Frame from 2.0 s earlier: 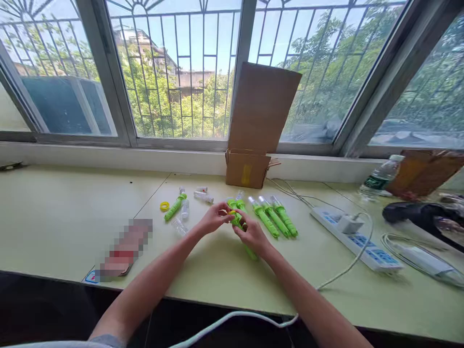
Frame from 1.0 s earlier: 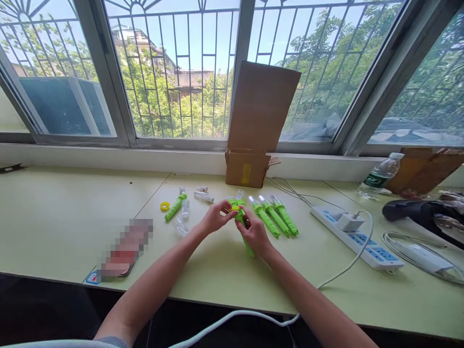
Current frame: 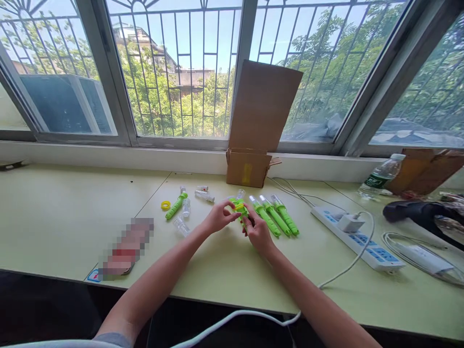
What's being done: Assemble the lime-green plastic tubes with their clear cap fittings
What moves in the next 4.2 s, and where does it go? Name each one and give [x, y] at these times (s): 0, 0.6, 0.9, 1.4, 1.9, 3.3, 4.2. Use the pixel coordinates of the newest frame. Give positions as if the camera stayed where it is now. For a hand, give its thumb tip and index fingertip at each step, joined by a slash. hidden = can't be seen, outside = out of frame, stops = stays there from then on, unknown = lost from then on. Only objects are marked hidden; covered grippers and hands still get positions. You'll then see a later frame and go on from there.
right hand: [242, 217]/[242, 204] [243, 216]/[243, 203] [244, 216]/[243, 203] [246, 216]/[243, 203] [245, 216]/[242, 204] [236, 223]/[236, 208] [234, 225]/[234, 214]

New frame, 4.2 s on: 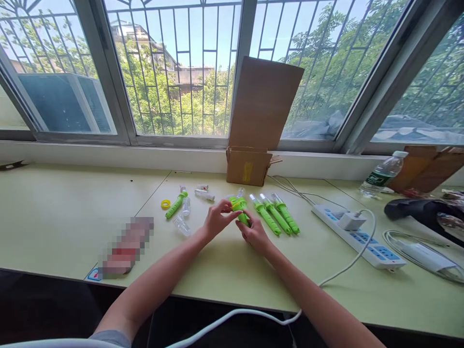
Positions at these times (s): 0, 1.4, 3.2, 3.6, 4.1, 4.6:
right hand: [234, 223]/[234, 212] [235, 226]/[235, 222] [234, 222]/[234, 222] [236, 221]/[237, 223] [237, 221]/[239, 227] [235, 219]/[241, 227]

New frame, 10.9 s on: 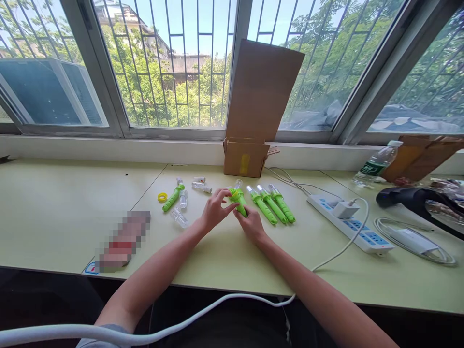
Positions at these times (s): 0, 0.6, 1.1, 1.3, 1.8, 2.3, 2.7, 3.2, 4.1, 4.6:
lime-green plastic tube: [242, 211] [242, 210] [242, 210] [243, 210] [243, 210] [243, 211] [243, 211] [237, 208] [233, 202] [234, 199]
yellow plastic ring: [235, 194] [235, 193] [235, 193] [235, 194] [236, 194] [236, 194] [236, 195] [229, 192] [224, 190] [228, 185]
left hand: [239, 206]/[232, 198] [239, 205]/[232, 198] [238, 205]/[232, 198] [239, 206]/[233, 198] [239, 205]/[233, 198] [239, 204]/[233, 198] [240, 205]/[233, 198] [235, 200]/[225, 197] [230, 194]/[222, 192] [237, 189]/[227, 187]
right hand: [234, 210]/[240, 217] [234, 210]/[240, 217] [234, 210]/[241, 218] [234, 210]/[240, 218] [234, 210]/[240, 217] [235, 210]/[239, 217] [234, 210]/[238, 216] [241, 201]/[234, 205] [233, 186]/[231, 189] [231, 200]/[230, 192]

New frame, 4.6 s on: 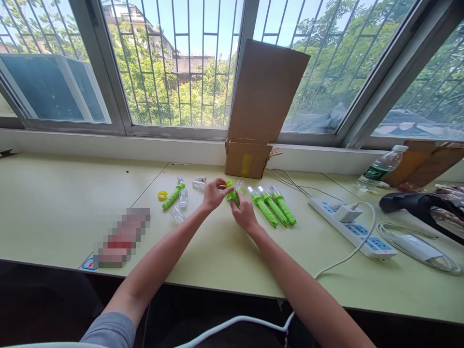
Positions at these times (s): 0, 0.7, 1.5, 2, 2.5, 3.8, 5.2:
right hand: [232, 200]/[231, 192] [231, 204]/[230, 194] [231, 204]/[230, 196] [232, 204]/[230, 200] [231, 203]/[230, 202] unknown

